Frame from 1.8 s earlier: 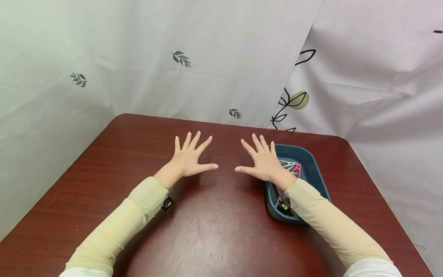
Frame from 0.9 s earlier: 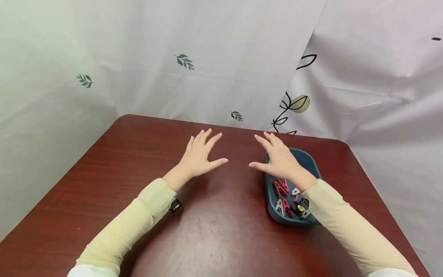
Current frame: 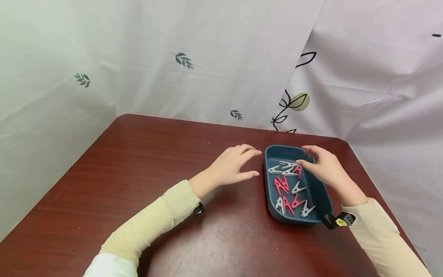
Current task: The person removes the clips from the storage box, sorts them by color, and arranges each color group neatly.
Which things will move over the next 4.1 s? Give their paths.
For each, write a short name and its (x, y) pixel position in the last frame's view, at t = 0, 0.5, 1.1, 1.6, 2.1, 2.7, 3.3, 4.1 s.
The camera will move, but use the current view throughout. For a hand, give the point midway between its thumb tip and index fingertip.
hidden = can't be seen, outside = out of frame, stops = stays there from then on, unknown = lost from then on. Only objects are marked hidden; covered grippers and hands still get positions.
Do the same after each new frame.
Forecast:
pink clothespin: (278, 186) (278, 186) (278, 186) (283, 189) (285, 189) (285, 190) (284, 191) (278, 168)
left hand: (257, 164) (276, 176) (284, 190) (284, 193) (282, 194) (283, 190) (281, 190) (279, 175)
right hand: (299, 155) (310, 160) (317, 165) (320, 167) (319, 173) (318, 173) stops

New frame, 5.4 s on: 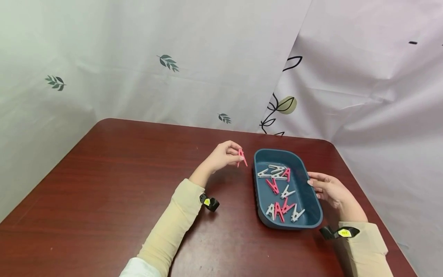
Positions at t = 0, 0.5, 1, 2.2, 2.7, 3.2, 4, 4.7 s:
pink clothespin: (242, 158) (235, 165) (232, 168) stops
left hand: (240, 156) (234, 163) (231, 167) (241, 156) (265, 170) (287, 198) (277, 215) (279, 216)

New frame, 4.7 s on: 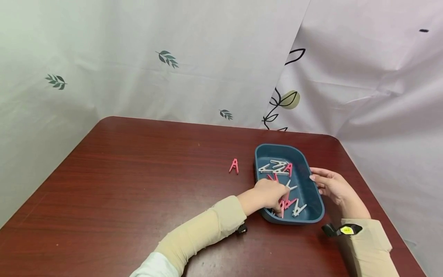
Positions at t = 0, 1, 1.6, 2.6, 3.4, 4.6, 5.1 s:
pink clothespin: (282, 209) (283, 190) (258, 159) (223, 160) (221, 165) stops
left hand: (281, 213) (284, 191) (258, 160) (223, 155) (220, 159) (260, 158) (281, 183)

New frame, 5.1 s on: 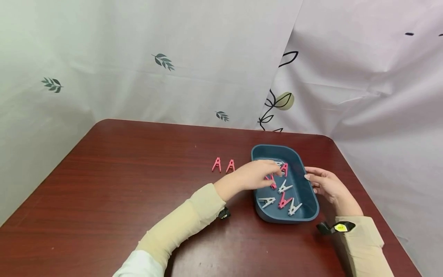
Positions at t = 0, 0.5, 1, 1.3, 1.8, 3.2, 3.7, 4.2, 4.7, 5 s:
pink clothespin: (284, 201) (284, 201) (283, 203) (283, 204) (283, 206) (286, 174) (269, 164) (248, 156) (234, 153) (223, 150)
left hand: (276, 182) (286, 201) (285, 207) (284, 209) (285, 209) (287, 176) (268, 161) (245, 152) (231, 150) (219, 147)

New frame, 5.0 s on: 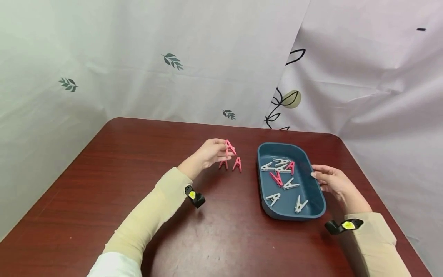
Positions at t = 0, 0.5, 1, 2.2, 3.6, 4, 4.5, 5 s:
pink clothespin: (230, 148) (218, 146) (213, 150) (211, 161) stops
left hand: (226, 145) (215, 142) (211, 147) (207, 157) (245, 149) (266, 165) (282, 187) (282, 195)

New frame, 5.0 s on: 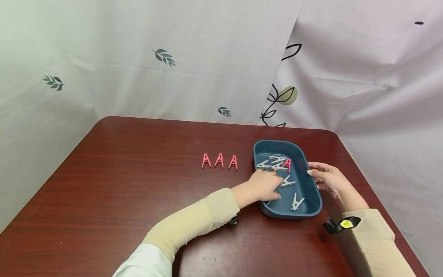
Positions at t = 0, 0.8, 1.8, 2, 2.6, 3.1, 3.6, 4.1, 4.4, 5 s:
white clothespin: (269, 202) (277, 194) (274, 169) (270, 170) (246, 173) (231, 188) (232, 193) (233, 195) (233, 195) hidden
left hand: (279, 194) (275, 193) (276, 173) (270, 169) (247, 170) (231, 185) (230, 192) (229, 189) (237, 179) (278, 186)

